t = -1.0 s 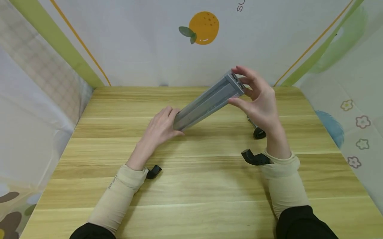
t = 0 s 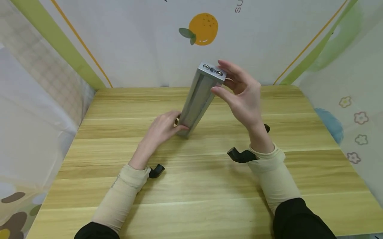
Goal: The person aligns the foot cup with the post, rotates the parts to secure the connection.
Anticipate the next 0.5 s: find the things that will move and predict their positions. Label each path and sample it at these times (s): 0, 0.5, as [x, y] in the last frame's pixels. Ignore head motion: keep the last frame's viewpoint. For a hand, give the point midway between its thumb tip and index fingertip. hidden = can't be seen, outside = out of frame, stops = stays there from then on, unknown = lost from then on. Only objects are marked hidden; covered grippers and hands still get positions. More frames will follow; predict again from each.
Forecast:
right hand: [213, 77] [202, 72]

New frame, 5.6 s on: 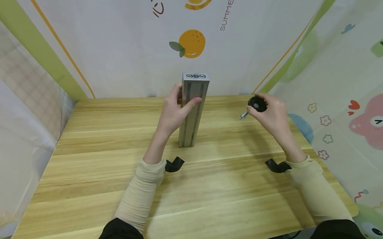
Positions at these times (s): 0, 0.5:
black foot cup with threaded stem: [254, 106] [252, 79]
right hand: [249, 100] [248, 70]

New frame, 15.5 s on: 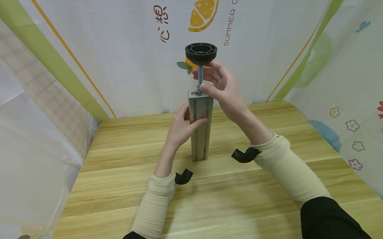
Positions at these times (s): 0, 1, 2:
black foot cup with threaded stem: [200, 62] [199, 62] [219, 58]
left hand: [201, 113] [201, 132] [196, 133]
right hand: [197, 72] [196, 101] [201, 102]

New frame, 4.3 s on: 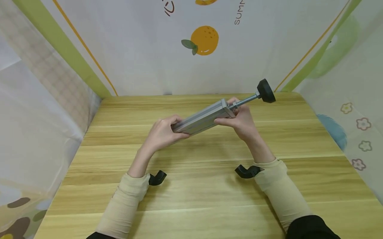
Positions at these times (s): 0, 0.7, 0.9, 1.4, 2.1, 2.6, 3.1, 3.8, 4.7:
grey aluminium post: [194, 123] [195, 123] [194, 123] [193, 125] [193, 125] [193, 125] [189, 124] [185, 126] [185, 132]
black foot cup with threaded stem: [262, 94] [262, 93] [261, 93] [261, 93] [260, 94] [260, 94] [258, 95] [257, 105] [255, 121]
left hand: [184, 131] [187, 127] [193, 122] [210, 120] [212, 113] [210, 113] [206, 113] [206, 118] [208, 127]
right hand: [218, 116] [219, 115] [218, 115] [218, 114] [217, 114] [217, 114] [216, 114] [232, 120] [256, 118]

